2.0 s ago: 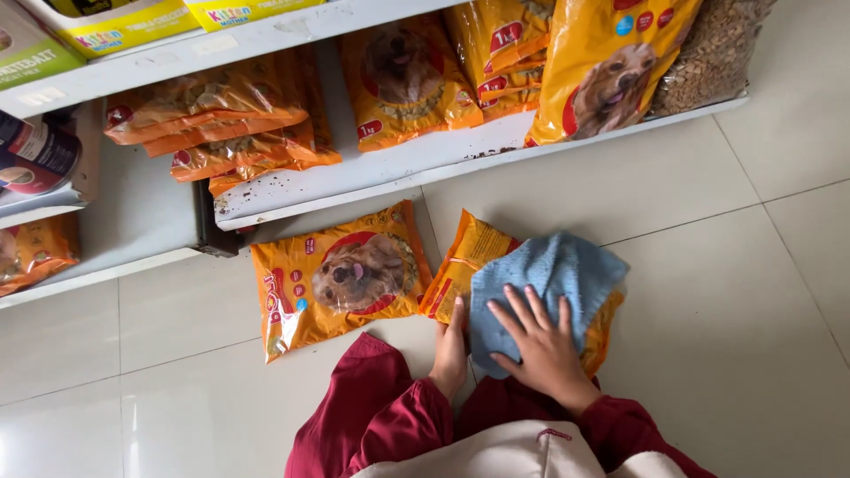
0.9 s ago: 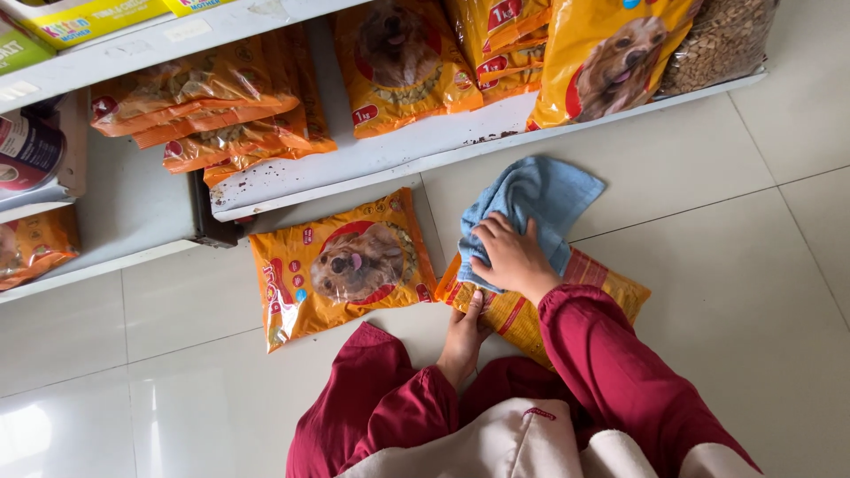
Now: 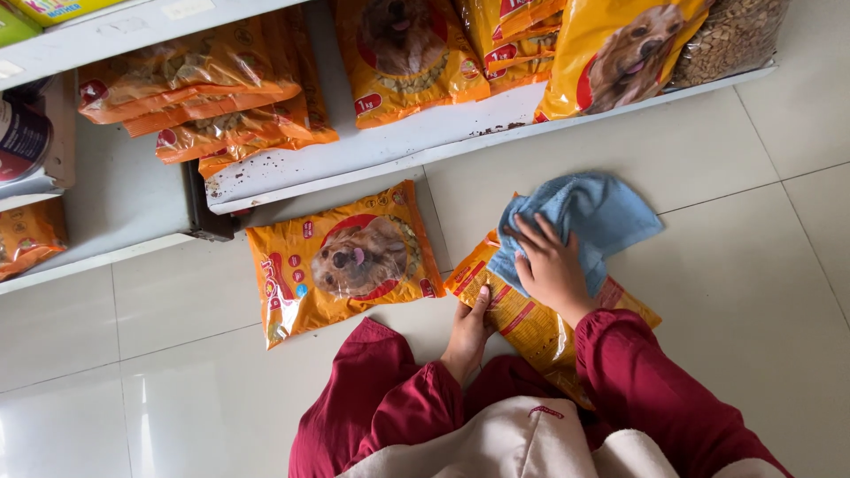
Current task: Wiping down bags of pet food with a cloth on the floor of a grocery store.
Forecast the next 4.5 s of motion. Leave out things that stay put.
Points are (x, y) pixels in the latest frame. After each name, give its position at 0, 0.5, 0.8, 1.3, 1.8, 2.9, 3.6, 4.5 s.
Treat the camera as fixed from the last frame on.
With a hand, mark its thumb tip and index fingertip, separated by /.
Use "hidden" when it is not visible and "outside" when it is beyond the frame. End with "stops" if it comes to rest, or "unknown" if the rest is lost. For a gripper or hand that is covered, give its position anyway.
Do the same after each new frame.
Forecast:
blue cloth: (574, 226) (521, 230) (505, 237) (510, 268) (526, 269) (566, 267) (612, 297) (603, 208)
orange dog food bag with red label panels: (547, 308) (555, 300) (554, 299) (549, 302) (550, 299) (539, 290) (546, 292) (529, 266)
left hand: (485, 288)/(482, 286) (466, 285)/(486, 285) (447, 298)/(476, 286) (434, 274)/(470, 278) (450, 270)/(477, 277) (456, 276)/(464, 277) (458, 275)/(465, 277) (438, 284)/(462, 279)
right hand: (521, 256)/(507, 231) (478, 285)/(471, 279) (469, 300)/(459, 294) (506, 341)/(488, 338) (489, 327)/(485, 265) (557, 251)/(575, 236) (617, 296)/(635, 277) (644, 186)/(627, 185)

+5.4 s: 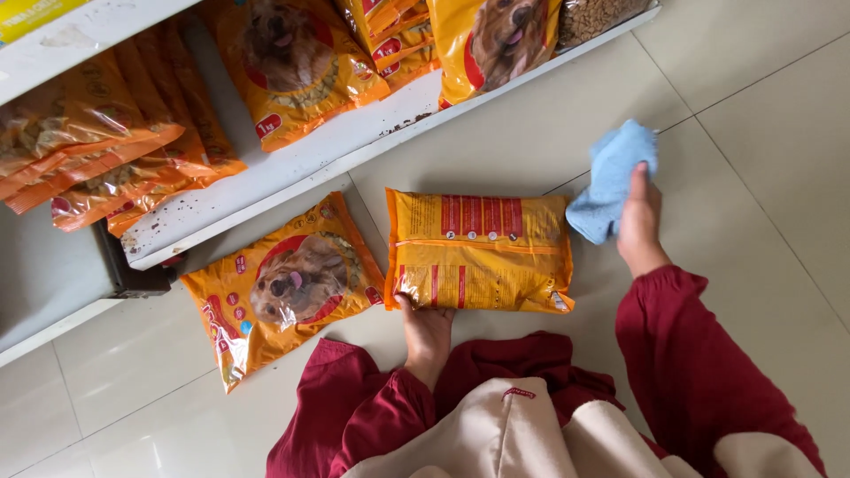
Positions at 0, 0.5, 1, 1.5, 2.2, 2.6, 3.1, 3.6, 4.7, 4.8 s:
blue cloth: (614, 179) (534, 235) (541, 258) (552, 262) (443, 251) (458, 260) (542, 274) (566, 284) (590, 282) (592, 284)
left hand: (390, 289)/(420, 280) (391, 287)/(420, 276) (391, 287)/(424, 272) (393, 288)/(426, 274) (404, 288)/(441, 281) (401, 292)/(441, 283) (394, 290)/(429, 276) stops
right hand: (636, 157)/(618, 169) (499, 259)/(537, 215) (512, 283)/(561, 241) (510, 285)/(564, 243) (439, 320)/(411, 269) (460, 334)/(436, 284) (495, 327)/(525, 267) (517, 328)/(562, 270) (577, 306)/(570, 286) (582, 303)/(574, 286)

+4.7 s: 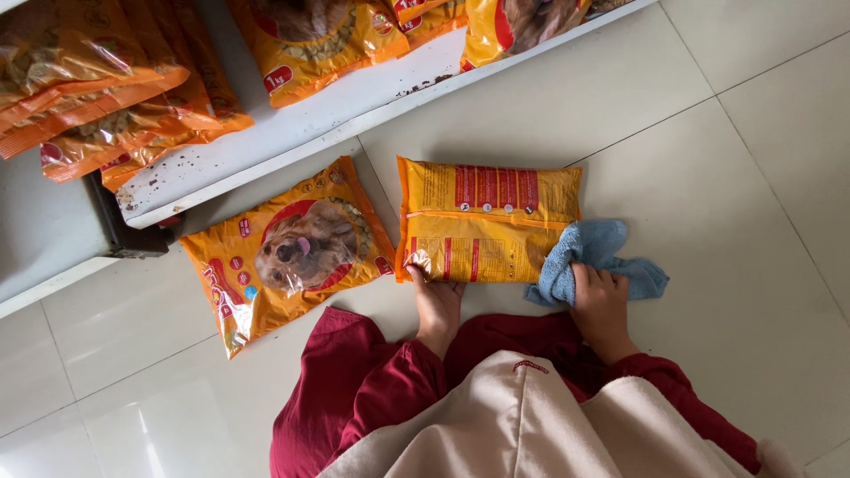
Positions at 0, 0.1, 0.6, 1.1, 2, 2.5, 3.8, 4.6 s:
blue cloth: (592, 263) (595, 264) (634, 232) (472, 244) (457, 239) (469, 255) (498, 237) (547, 222)
orange dog food bag with red label panels: (489, 222) (490, 222) (506, 201) stops
left hand: (400, 261)/(430, 252) (402, 260)/(433, 252) (428, 257)/(448, 252) (412, 258)/(445, 250) (406, 253)/(434, 253) (405, 244)/(441, 248) (433, 253)/(429, 247) (426, 252)/(430, 246)
right hand: (578, 286)/(573, 266) (584, 283)/(577, 266) (626, 249)/(635, 230) (477, 297)/(461, 261) (460, 285)/(424, 252) (477, 294)/(455, 275) (459, 281)/(458, 244) (526, 219)/(552, 192)

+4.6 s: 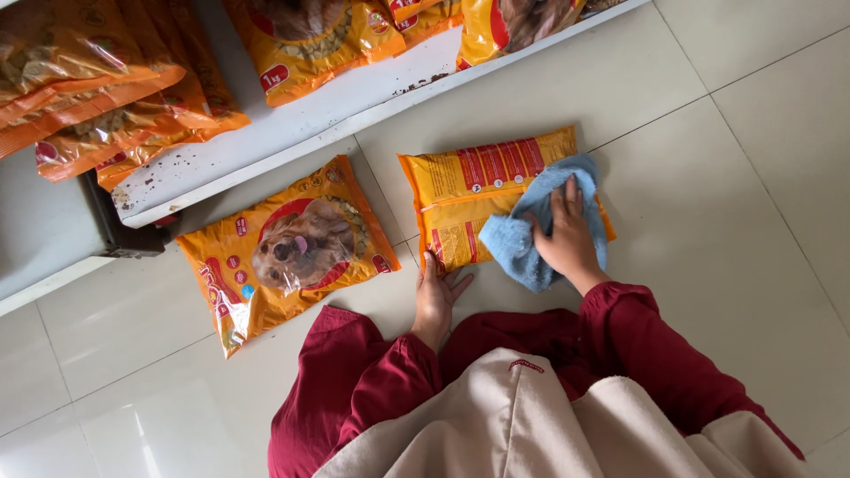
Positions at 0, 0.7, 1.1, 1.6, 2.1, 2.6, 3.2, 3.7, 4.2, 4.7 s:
blue cloth: (546, 223) (583, 247) (578, 268) (488, 230) (478, 252) (530, 232) (560, 241) (572, 258) (569, 272) (581, 271)
left hand: (426, 253)/(429, 247) (427, 253)/(430, 246) (424, 253)/(430, 246) (402, 251)/(435, 244) (398, 252)/(422, 246) (415, 249)/(436, 245) stops
right hand: (525, 220)/(551, 193) (577, 249)/(596, 222) (548, 264)/(575, 239) (427, 286)/(430, 242) (428, 304)/(424, 272) (494, 248)/(488, 218) (562, 227)/(579, 189) (563, 266)/(588, 223) (568, 268)/(593, 241) (595, 260)/(599, 253)

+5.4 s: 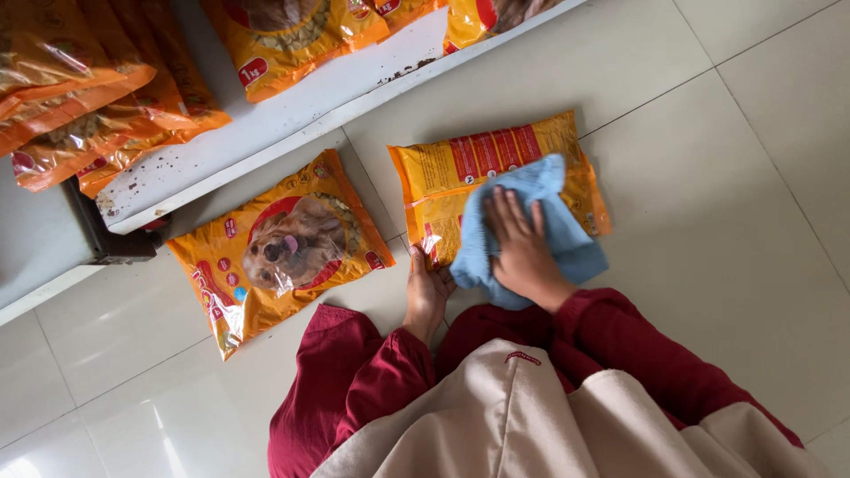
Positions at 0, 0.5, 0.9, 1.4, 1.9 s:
blue cloth: (522, 232) (476, 240) (536, 228) (567, 254) (483, 250)
right hand: (497, 256)/(487, 201) (452, 283)/(436, 255) (523, 239)/(519, 187) (563, 250)/(593, 213) (471, 286)/(457, 279)

